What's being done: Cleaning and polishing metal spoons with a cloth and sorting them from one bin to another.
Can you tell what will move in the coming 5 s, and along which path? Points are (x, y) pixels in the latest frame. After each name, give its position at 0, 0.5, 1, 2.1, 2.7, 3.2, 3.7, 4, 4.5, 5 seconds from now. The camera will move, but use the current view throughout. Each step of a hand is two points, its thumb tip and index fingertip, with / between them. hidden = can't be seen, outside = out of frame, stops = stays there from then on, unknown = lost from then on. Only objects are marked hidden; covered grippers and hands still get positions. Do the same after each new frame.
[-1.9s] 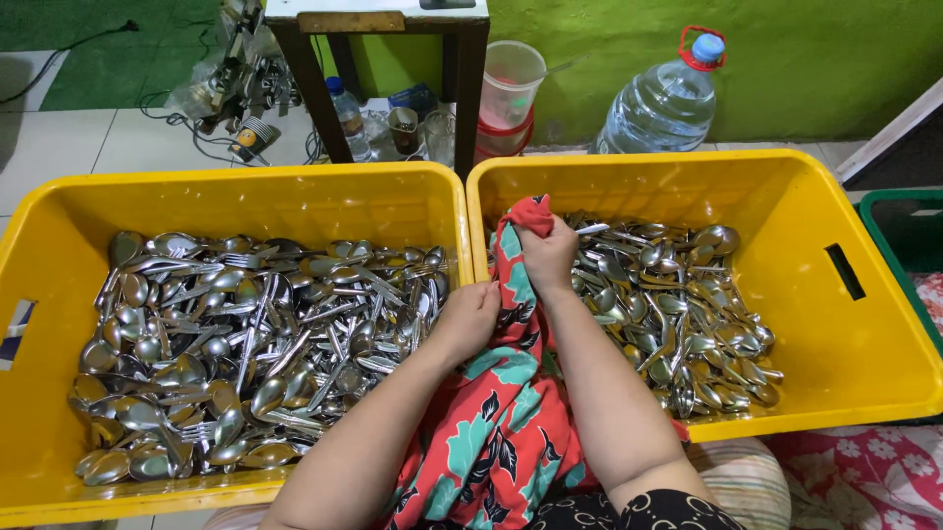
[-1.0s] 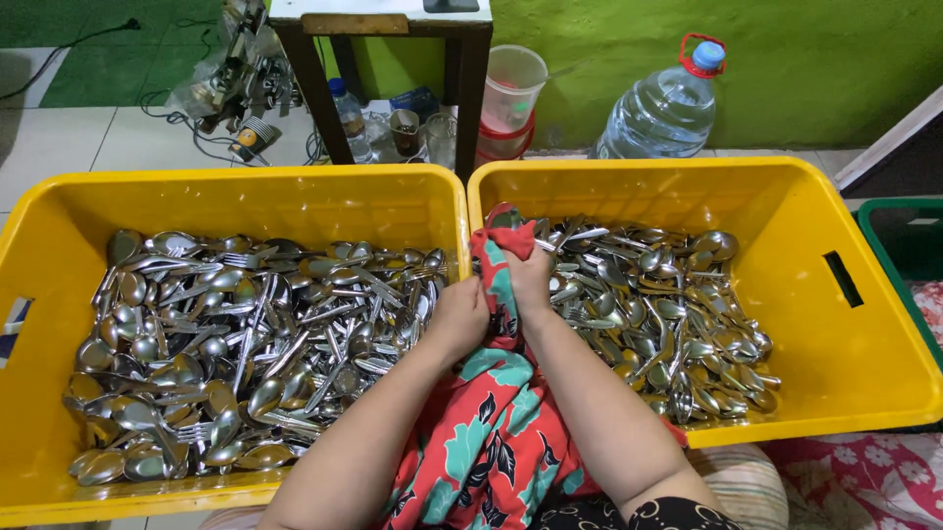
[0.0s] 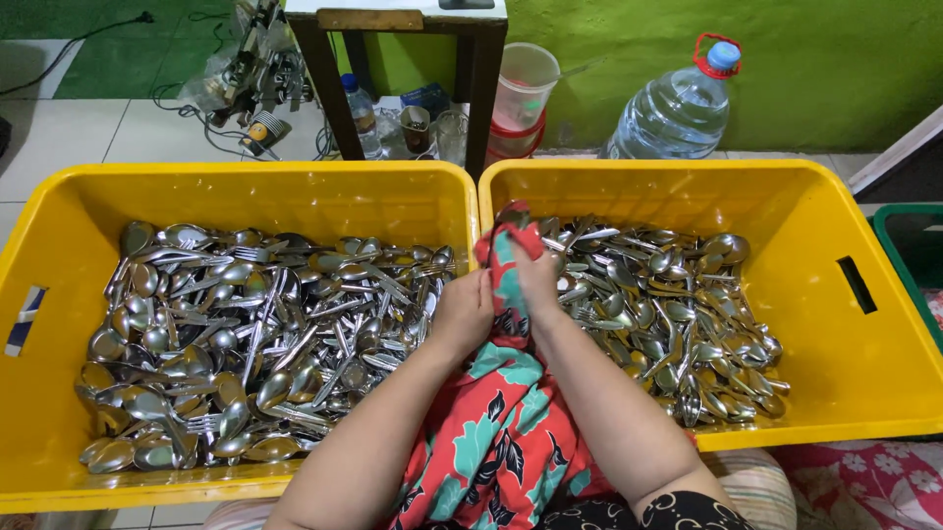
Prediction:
metal spoon: (510, 224) (509, 218) (516, 220) (506, 228) (508, 226) (516, 223) (503, 228) (534, 220) (532, 216) (577, 208)
left hand: (486, 275)/(488, 299) (487, 281)/(489, 306) (487, 282)/(490, 305) (487, 277)/(484, 297) (492, 284)/(493, 307) (492, 281)/(491, 305) (480, 274)/(478, 296) (507, 286)/(498, 286) (513, 288)/(499, 313) (508, 301)/(532, 278)
right hand: (488, 235)/(493, 236) (495, 246)/(505, 237) (508, 245)/(513, 233) (487, 258)/(496, 255) (498, 247)/(505, 247) (510, 242)/(515, 245) (482, 256)/(495, 260) (519, 239)/(526, 255) (519, 231)/(514, 235) (560, 220)/(551, 220)

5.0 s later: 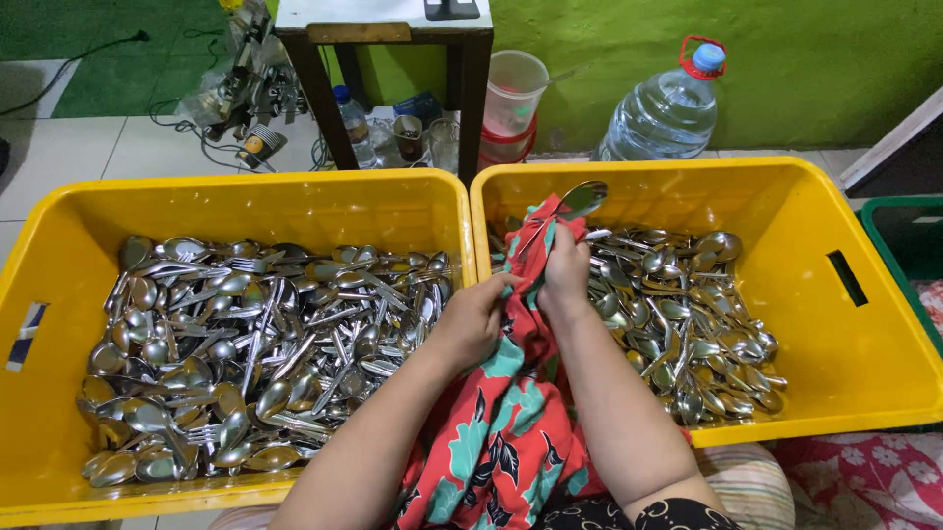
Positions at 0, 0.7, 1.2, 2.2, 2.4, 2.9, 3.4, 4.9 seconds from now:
metal spoon: (567, 211) (461, 264) (461, 258) (491, 242) (490, 240) (504, 294) (500, 301) (507, 289)
left hand: (502, 304)/(524, 281) (451, 248)/(452, 242) (440, 245)/(438, 256) (480, 280)/(473, 281) (475, 279)/(469, 280) (502, 303)/(503, 301) (491, 294)/(491, 297) (507, 303)/(503, 303)
right hand: (551, 223)/(542, 223) (486, 288)/(489, 287) (498, 273)/(503, 278) (487, 259)/(489, 250) (487, 261)/(483, 250) (530, 232)/(532, 223) (501, 254)/(500, 244) (530, 236)/(532, 237)

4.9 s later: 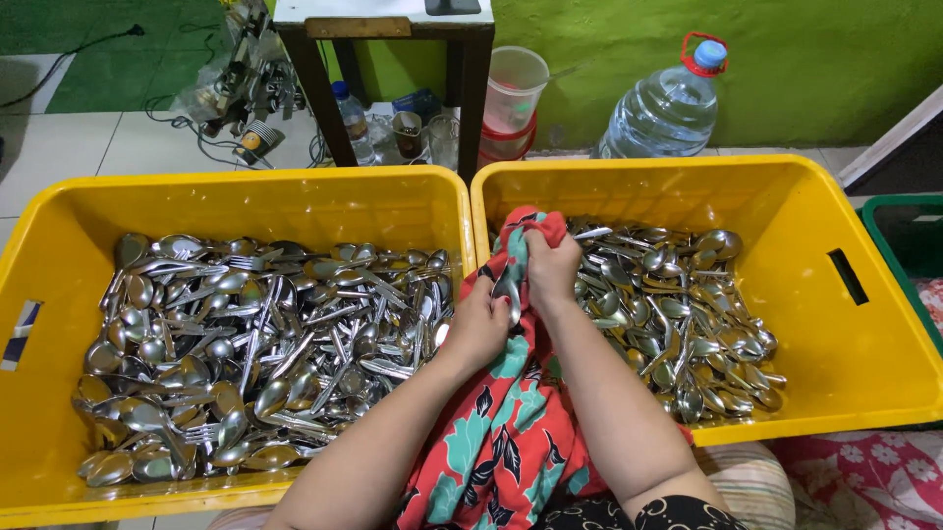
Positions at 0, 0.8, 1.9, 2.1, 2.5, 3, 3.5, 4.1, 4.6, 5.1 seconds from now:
red floral cloth: (504, 395) (498, 395) (506, 383) (503, 371) (495, 364) (488, 371) (482, 387) (483, 365) (489, 365) (493, 365)
metal spoon: (507, 287) (494, 240) (508, 287) (515, 245) hidden hidden hidden hidden hidden hidden
left hand: (507, 302)/(503, 302) (485, 284)/(487, 288) (496, 290)/(498, 298) (474, 268)/(480, 266) (350, 300)/(315, 292) (361, 331)/(357, 338) (371, 338)/(365, 342) (374, 336)/(365, 341) (367, 336)/(362, 342) (362, 327)/(357, 334)
right hand: (530, 234)/(532, 235) (495, 267)/(495, 255) (535, 226)/(544, 223) (584, 210)/(598, 211) (598, 192)/(581, 196) (536, 217)/(531, 210) (524, 269)/(545, 263) (606, 186)/(566, 185) (649, 196)/(608, 183) (610, 196)/(572, 180)

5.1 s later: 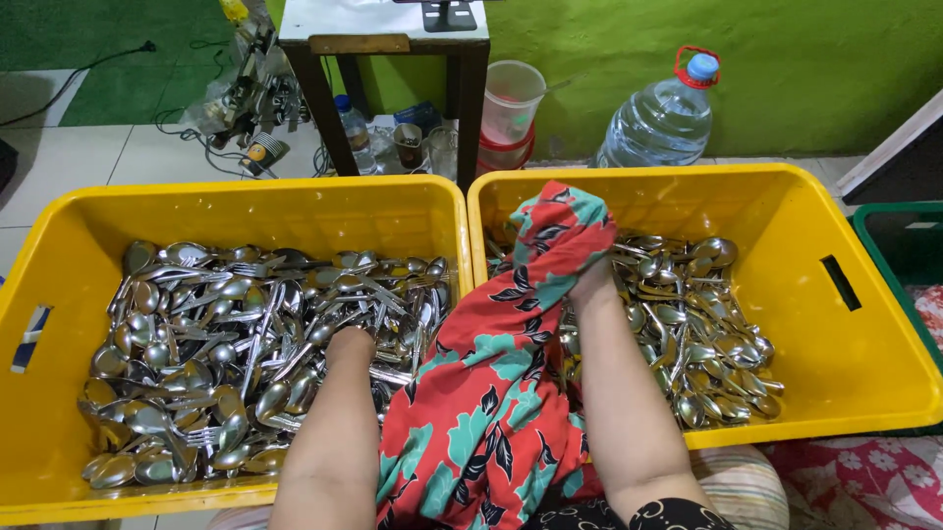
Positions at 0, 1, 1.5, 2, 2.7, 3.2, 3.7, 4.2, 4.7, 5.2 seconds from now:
red floral cloth: (494, 368) (488, 384) (487, 394) (495, 395) (505, 398) (500, 400) (508, 397) stops
metal spoon: hidden (409, 278) (454, 269) (481, 252) (522, 225) (502, 234) (502, 284) (490, 232) (514, 230) (505, 227)
left hand: (365, 333)/(360, 340) (387, 244)/(384, 247) (448, 258)/(450, 258) (488, 295)/(483, 308) (501, 293)/(499, 314) (487, 289)/(484, 310) (506, 298)/(503, 321) (483, 295)/(486, 308) (499, 294)/(497, 315) (493, 291)/(495, 310)
right hand: (606, 203)/(569, 189) (511, 246)/(480, 221) (489, 270)/(478, 250) (493, 251)/(501, 242) (520, 236)/(507, 246) (490, 254)/(490, 250) (537, 234)/(531, 228) (488, 263)/(472, 260) (514, 249)/(494, 250) (512, 247)/(498, 247)

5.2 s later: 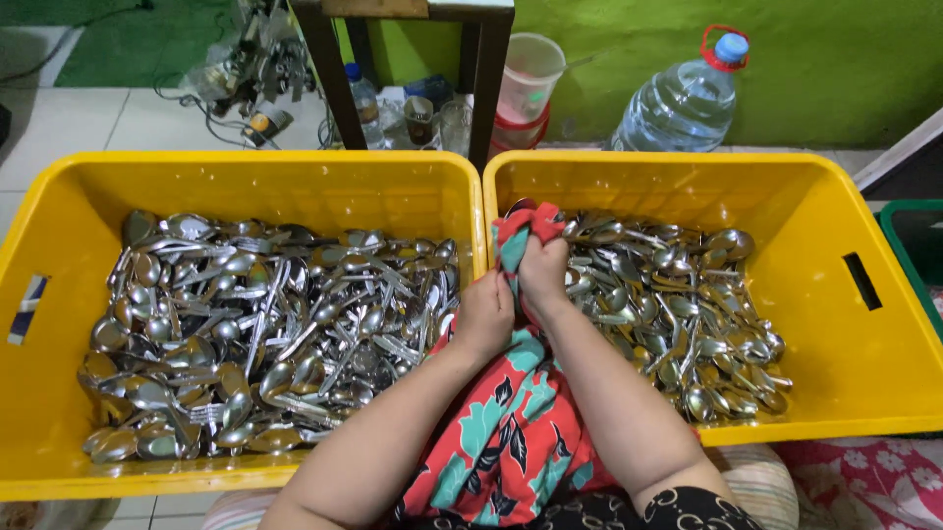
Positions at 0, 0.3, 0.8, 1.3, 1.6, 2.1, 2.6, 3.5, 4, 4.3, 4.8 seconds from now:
metal spoon: (520, 211) (504, 215) (518, 213) (516, 266) (495, 225) (507, 217) (511, 211) (512, 268) (516, 221) (525, 217) (528, 218)
right hand: (526, 231)/(512, 231) (502, 252)/(496, 241) (523, 241)/(518, 245) (541, 214)/(538, 217) (563, 213)/(562, 224) (527, 229)/(524, 226) (492, 243)/(486, 240) (542, 227)/(546, 221) (491, 256)/(494, 240) (509, 235)/(517, 223) (506, 239)/(514, 228)

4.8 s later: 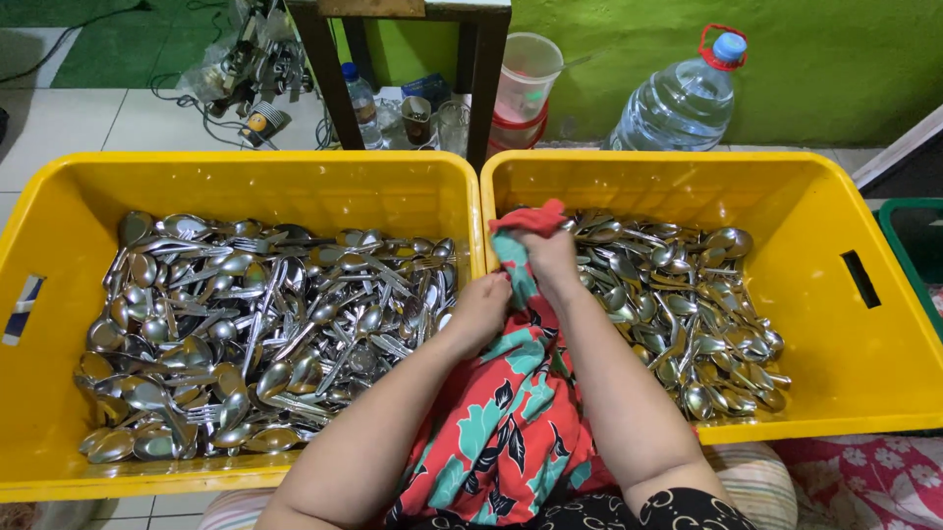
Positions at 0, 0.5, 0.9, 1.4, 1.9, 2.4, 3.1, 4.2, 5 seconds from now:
metal spoon: (525, 217) (528, 218) (510, 264) (506, 213) (506, 265) (508, 222) (542, 208) (485, 256) (529, 215)
left hand: (508, 284)/(512, 308) (513, 286)/(513, 303) (516, 286)/(516, 311) (497, 277)/(498, 300) (509, 288)/(510, 309) (503, 278)/(504, 303) (509, 276)/(494, 273) (484, 266)/(475, 248) (477, 252)/(484, 247)
right hand: (503, 238)/(511, 227) (508, 233)/(521, 220) (536, 220)/(541, 213) (493, 247)/(496, 228) (520, 223)/(531, 215) (521, 230)/(526, 230) (514, 232)/(514, 230) (503, 265)/(508, 258) (510, 234)/(514, 216)

